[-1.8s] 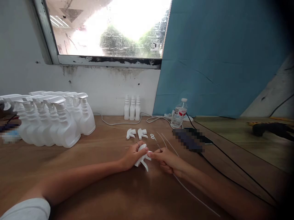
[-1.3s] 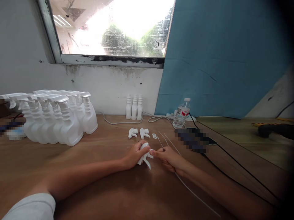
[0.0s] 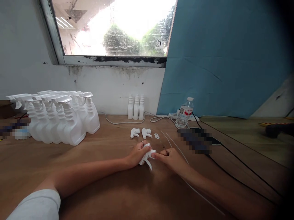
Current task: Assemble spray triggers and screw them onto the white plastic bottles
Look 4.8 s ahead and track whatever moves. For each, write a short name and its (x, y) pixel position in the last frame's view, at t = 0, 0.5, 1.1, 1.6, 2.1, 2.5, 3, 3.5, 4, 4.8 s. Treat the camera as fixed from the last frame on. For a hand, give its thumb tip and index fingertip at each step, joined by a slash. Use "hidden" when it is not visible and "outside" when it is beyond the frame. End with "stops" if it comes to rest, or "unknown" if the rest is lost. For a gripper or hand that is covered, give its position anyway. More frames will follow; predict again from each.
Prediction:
white spray trigger head: (147, 156) (140, 149) (137, 149) (139, 150) (141, 153) (142, 152) (144, 156) (139, 152) stops
thin plastic dip tube: (192, 188) (191, 160) (189, 160) (190, 156) stops
slim metal pick tool: (165, 150) (176, 132) (182, 132) (160, 147) (165, 155) (163, 154) (163, 156) (160, 153) (158, 152) (159, 160)
left hand: (150, 145)/(146, 147) (143, 140)/(143, 145) (143, 136)/(141, 144) (144, 137)/(141, 144) (146, 140)/(142, 146) (147, 141)/(143, 147) (150, 145)/(145, 149) (147, 139)/(141, 146) stops
right hand: (152, 154)/(171, 159) (173, 132)/(175, 136) (174, 130)/(174, 135) (165, 150)/(157, 145) (165, 155)/(161, 155) (164, 155)/(161, 156) (162, 153)/(166, 161) (159, 152)/(158, 157) (160, 149)/(159, 156) (160, 161)/(155, 159)

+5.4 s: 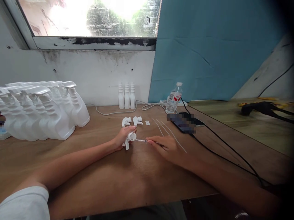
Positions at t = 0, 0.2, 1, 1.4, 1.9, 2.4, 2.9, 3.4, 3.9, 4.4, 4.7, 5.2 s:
left hand: (136, 126)/(132, 134) (137, 126)/(132, 135) (137, 129)/(130, 135) (138, 129)/(130, 135) (138, 128)/(130, 135) (137, 129)/(131, 134) (137, 126)/(134, 131) (137, 126)/(133, 131) (137, 127)/(132, 134) (141, 132)/(135, 138) (139, 129)/(134, 136) (136, 126)/(133, 133)
right hand: (150, 142)/(146, 142) (150, 139)/(147, 142) (150, 139)/(147, 143) (150, 139)/(149, 144) (150, 148)/(147, 145) (149, 148)/(148, 146) (147, 148)/(148, 146) (148, 148)/(147, 146) (152, 142)/(149, 143) (153, 143)/(152, 146) (152, 146)/(149, 145) (151, 145)/(147, 143)

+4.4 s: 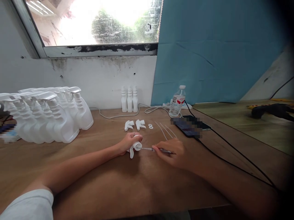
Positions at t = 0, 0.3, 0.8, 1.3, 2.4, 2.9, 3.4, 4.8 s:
white spray trigger head: (136, 147) (134, 145) (132, 142) (135, 145) (132, 142) (133, 140) (137, 141) (121, 127)
slim metal pick tool: (156, 150) (153, 150) (151, 148) (154, 150) (146, 149) (145, 144) (146, 142) (157, 135)
small white gasket ring: hidden hidden hidden hidden hidden hidden (140, 137) (152, 130)
left hand: (144, 137)/(138, 142) (142, 133)/(136, 140) (139, 130)/(135, 137) (142, 134)/(137, 140) (138, 130)/(135, 137) (137, 128)/(135, 134) (136, 128)/(138, 135) (122, 122)/(120, 124)
right hand: (156, 148)/(155, 151) (155, 151)/(152, 151) (154, 150)/(150, 148) (154, 152)/(153, 151) (152, 154)/(146, 149) (150, 149)/(144, 143) (152, 151)/(142, 134) (162, 140)/(152, 130)

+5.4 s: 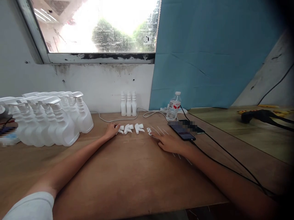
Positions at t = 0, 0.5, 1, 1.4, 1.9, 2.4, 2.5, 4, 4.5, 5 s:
slim metal pick tool: (156, 139) (154, 138) (154, 138) (156, 134) (136, 93) (171, 68) (167, 70) hidden hidden (260, 80)
white plastic bottle: (85, 119) (85, 119) (85, 119) (85, 120) (105, 118) (134, 101) (132, 100) (110, 97) (117, 105) (117, 105)
white spray trigger head: (77, 96) (77, 96) (77, 96) (77, 98) (108, 85) (161, 73) (157, 73) hidden hidden (264, 42)
left hand: (120, 125)/(118, 123) (119, 123)/(117, 122) (85, 78)/(85, 78) (83, 96)/(81, 91) (107, 84)/(106, 72) (131, 108)/(128, 89) (129, 110)/(126, 94) (108, 95)/(106, 97) (118, 106)/(115, 105) (119, 109)/(117, 108)
right hand: (160, 143)/(151, 133) (160, 143)/(151, 135) (160, 143)/(150, 135) (161, 135)/(155, 129) (130, 103)/(133, 91) (152, 76)/(157, 80) (152, 76)/(158, 82) unknown

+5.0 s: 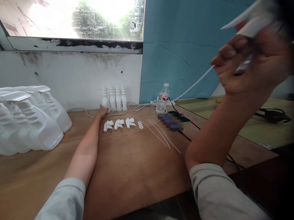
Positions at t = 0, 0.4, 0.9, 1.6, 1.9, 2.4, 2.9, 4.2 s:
slim metal pick tool: (244, 65) (153, 112) (136, 129) (151, 113) (150, 115) (136, 130) (135, 135) (136, 138)
white spray trigger head: (253, 21) (132, 107) (125, 131) (120, 132) (118, 133) (120, 135) (122, 136) (123, 137)
thin plastic dip tube: (194, 85) (165, 127) (160, 133) (171, 132) (165, 136) hidden hidden hidden
left hand: (108, 105)/(106, 104) (117, 106)/(124, 109) (127, 131)/(126, 133) (118, 125)/(123, 131) (118, 124)/(119, 135) (120, 125)/(120, 134) (125, 128)/(122, 136) (126, 130)/(124, 136)
right hand: (260, 34)/(240, 45) (137, 103)/(143, 107) (129, 131)/(134, 134) (147, 116)/(150, 122) (145, 117)/(146, 119) (136, 131)/(136, 132) (136, 136)/(139, 139) (137, 138)/(136, 141)

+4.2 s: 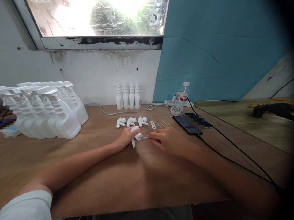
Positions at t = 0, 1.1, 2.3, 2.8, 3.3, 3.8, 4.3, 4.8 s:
slim metal pick tool: (150, 137) (146, 135) (143, 135) (150, 134) (156, 132) (161, 131) (170, 129) (168, 124)
white spray trigger head: (136, 135) (132, 131) (134, 133) (131, 126) (128, 136) (125, 139) (125, 139) (122, 140)
left hand: (140, 129)/(137, 134) (133, 122)/(132, 131) (134, 122)/(134, 132) (133, 118)/(134, 125) (133, 135)/(133, 127) (127, 133)/(125, 129) (102, 89)/(98, 85) (119, 150)/(127, 140)
right hand: (151, 138)/(150, 141) (145, 136)/(143, 138) (145, 138)/(138, 129) (154, 130)/(144, 121) unknown

